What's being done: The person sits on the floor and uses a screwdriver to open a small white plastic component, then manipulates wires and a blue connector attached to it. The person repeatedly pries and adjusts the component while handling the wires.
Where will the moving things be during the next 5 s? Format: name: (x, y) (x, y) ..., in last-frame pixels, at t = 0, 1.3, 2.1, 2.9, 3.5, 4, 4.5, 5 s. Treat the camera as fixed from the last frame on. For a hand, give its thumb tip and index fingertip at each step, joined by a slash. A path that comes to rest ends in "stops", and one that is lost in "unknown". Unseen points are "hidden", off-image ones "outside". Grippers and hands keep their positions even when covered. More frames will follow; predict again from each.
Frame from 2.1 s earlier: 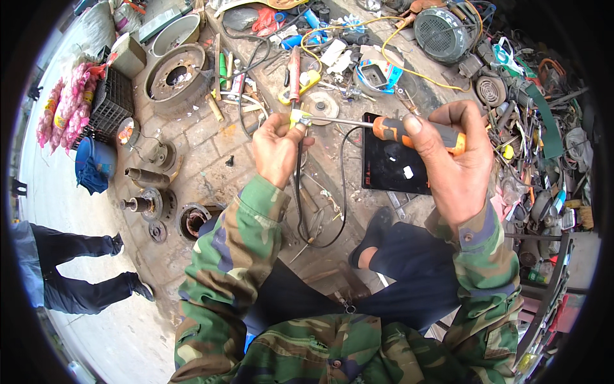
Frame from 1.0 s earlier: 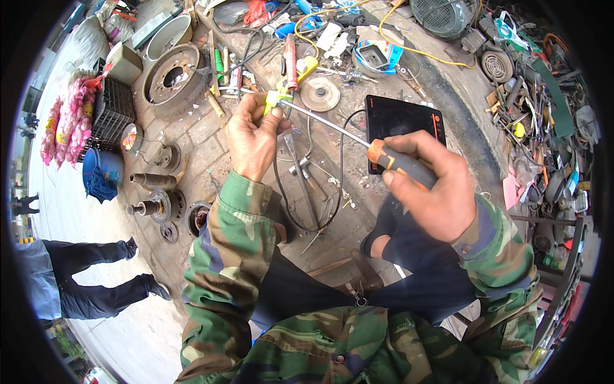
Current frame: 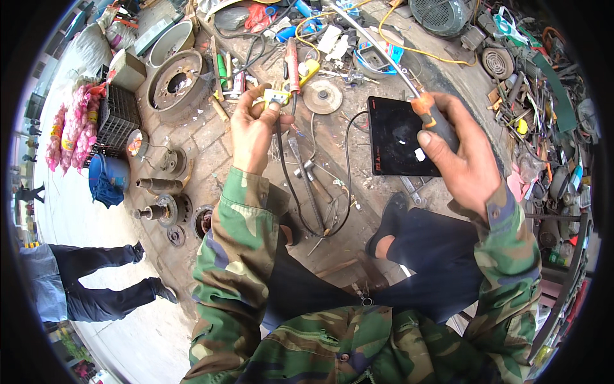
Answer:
orange and gray screwdriver: (418, 102) (429, 196) stops
white and yellow-green plug: (276, 97) (282, 100) (266, 100) (284, 102) (286, 113) (288, 105) (283, 104) (283, 108)
black power cord: (315, 233) (321, 220) (303, 215) (325, 221) (320, 221) (320, 222) (315, 217) (320, 218)
left hand: (276, 103)/(268, 88) (287, 105)/(287, 91) (255, 94)/(267, 89) (279, 97)/(279, 98) (282, 99)/(284, 105) (281, 101)/(285, 103) (278, 100)/(276, 100) (279, 103)/(277, 103)
right hand: (426, 139)/(425, 110) (426, 133)/(421, 137) (266, 115)/(273, 113) (292, 104)/(290, 107) (295, 107)/(290, 107) (296, 109)/(295, 108) (291, 109)/(291, 112) (289, 112)/(291, 110)

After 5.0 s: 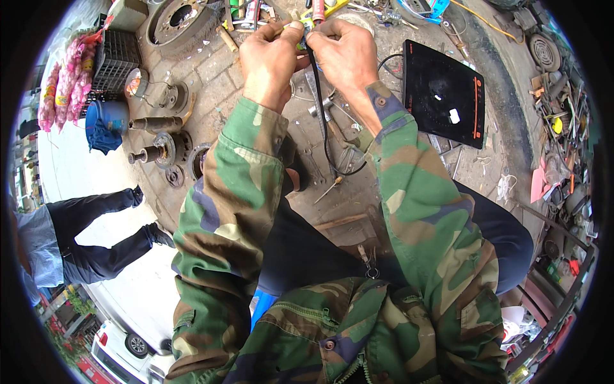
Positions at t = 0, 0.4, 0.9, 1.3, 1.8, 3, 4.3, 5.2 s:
black power cord: (338, 172) (343, 172) (349, 172) (340, 173) (340, 177) (350, 178) stops
left hand: (299, 23)/(296, 25) (301, 28)/(298, 30) (309, 35)/(306, 39) (301, 31)/(296, 29) (293, 34)/(292, 30) (287, 30)/(291, 28) (286, 31)/(287, 31) (293, 31)/(294, 30)
right hand: (311, 36)/(315, 35) (311, 42)/(322, 43) (316, 49)/(323, 50) (317, 40)/(320, 38) (310, 43)/(312, 42) (315, 49)/(323, 31) (306, 60)/(306, 43) (313, 54)/(312, 37)

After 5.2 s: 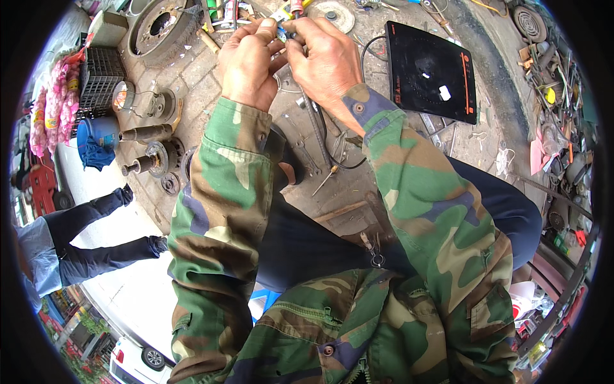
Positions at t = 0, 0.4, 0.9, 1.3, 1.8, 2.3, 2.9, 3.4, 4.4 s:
white and yellow-green plug: (279, 26) (280, 23) (282, 26) (285, 24) (288, 20) (287, 28) (289, 28) (292, 30) (293, 25)
black power cord: (341, 165) (337, 163) (337, 164) (338, 162) (354, 170) (354, 168) (354, 166) stops
left hand: (269, 21)/(271, 21) (272, 19)/(271, 18) (274, 16)/(273, 18) (276, 18)/(279, 20) (294, 26)/(285, 15) (292, 33)/(285, 24) stops
right hand: (292, 41)/(288, 25) (292, 39)/(294, 29) (288, 37)/(292, 32) (290, 40)/(307, 37) (295, 38)/(305, 37) (291, 46)/(306, 43) (291, 48)/(306, 44) (295, 52)/(308, 47) (302, 53)/(311, 43)

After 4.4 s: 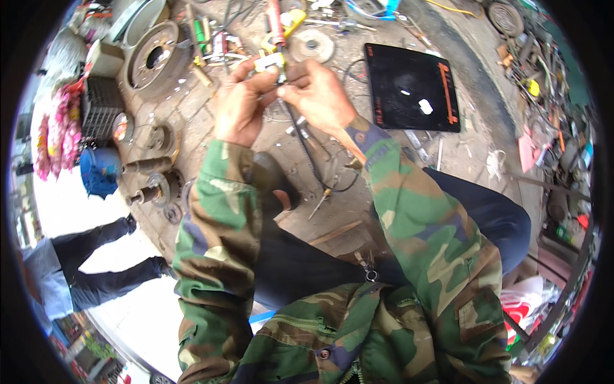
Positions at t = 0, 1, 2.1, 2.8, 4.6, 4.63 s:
orange and gray screwdriver: (440, 156) (440, 156) (396, 82) (338, 89) (338, 115) (338, 116)
white and yellow-green plug: (271, 63) (286, 57) (277, 57) (299, 62) (312, 69) (312, 69)
black power cord: (332, 189) (343, 186) (320, 205) (316, 187) (308, 186) (308, 186)
left hand: (269, 72)/(265, 58) (290, 62)/(281, 49) (276, 62)/(272, 43) (296, 66)/(290, 61) (315, 76)/(312, 80) (314, 76)/(313, 79)
right hand: (281, 89)/(289, 78) (447, 206)/(455, 210) (395, 50)/(398, 38) (314, 72)/(316, 55) (321, 68)/(331, 72) (322, 69)/(331, 73)

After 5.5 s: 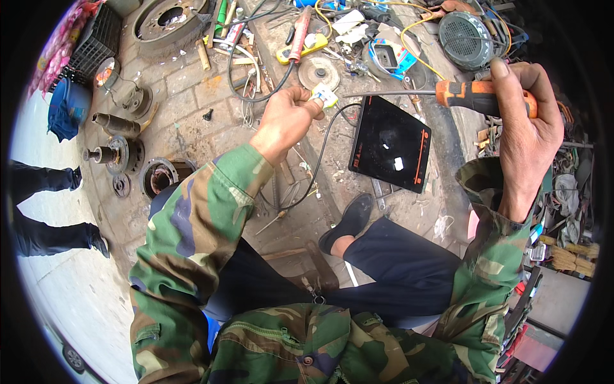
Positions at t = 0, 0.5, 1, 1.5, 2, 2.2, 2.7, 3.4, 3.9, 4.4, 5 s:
orange and gray screwdriver: (448, 93) (429, 91) (420, 93) (411, 92) (411, 90) (410, 87) (412, 86) (411, 85) (409, 82) (413, 88) (413, 79)
white and yellow-green plug: (323, 96) (322, 95) (318, 93) (306, 89) (307, 86) (303, 83) (303, 82) (300, 79) stops
left hand: (322, 101)/(318, 102) (322, 101)/(315, 101) (316, 98)/(310, 102) (306, 96)/(297, 100) (304, 94)/(293, 94) (302, 91)/(291, 91) (302, 90)/(292, 90) (299, 86)/(288, 87) stops
right hand: (492, 64)/(495, 79) (471, 64)/(482, 81) (453, 87)/(470, 83) (444, 94)/(464, 70) (441, 89)/(472, 68) (446, 96)/(471, 70) (442, 86)/(477, 74) (440, 88)/(473, 73) (446, 88)/(473, 68) (446, 88)/(482, 60) (450, 85)/(486, 52)

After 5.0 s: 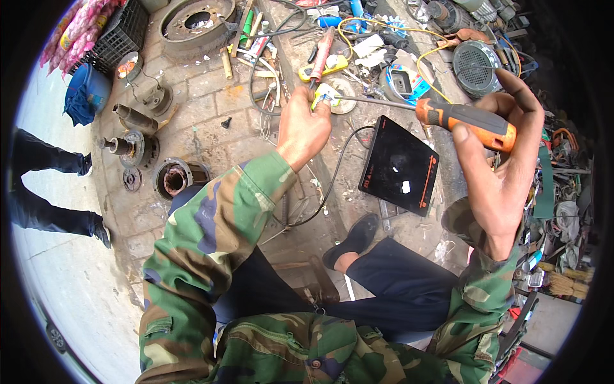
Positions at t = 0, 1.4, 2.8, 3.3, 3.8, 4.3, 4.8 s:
orange and gray screwdriver: (429, 111) (428, 113) (422, 116) (415, 149) (408, 161) stops
white and yellow-green plug: (324, 95) (324, 92) (309, 82) (312, 82) (316, 85) (314, 83) (307, 81)
left hand: (324, 104)/(313, 103) (319, 97)/(314, 96) (310, 91)/(301, 83) (308, 90)/(306, 81) (313, 95)/(306, 84) (311, 88)/(309, 84) (307, 89)/(305, 78)
right hand: (460, 119)/(493, 90) (453, 129)/(481, 106) (447, 132)/(468, 130) (432, 188)/(439, 155) (422, 182)/(417, 160) (422, 185)/(425, 155) (429, 172)/(416, 160)

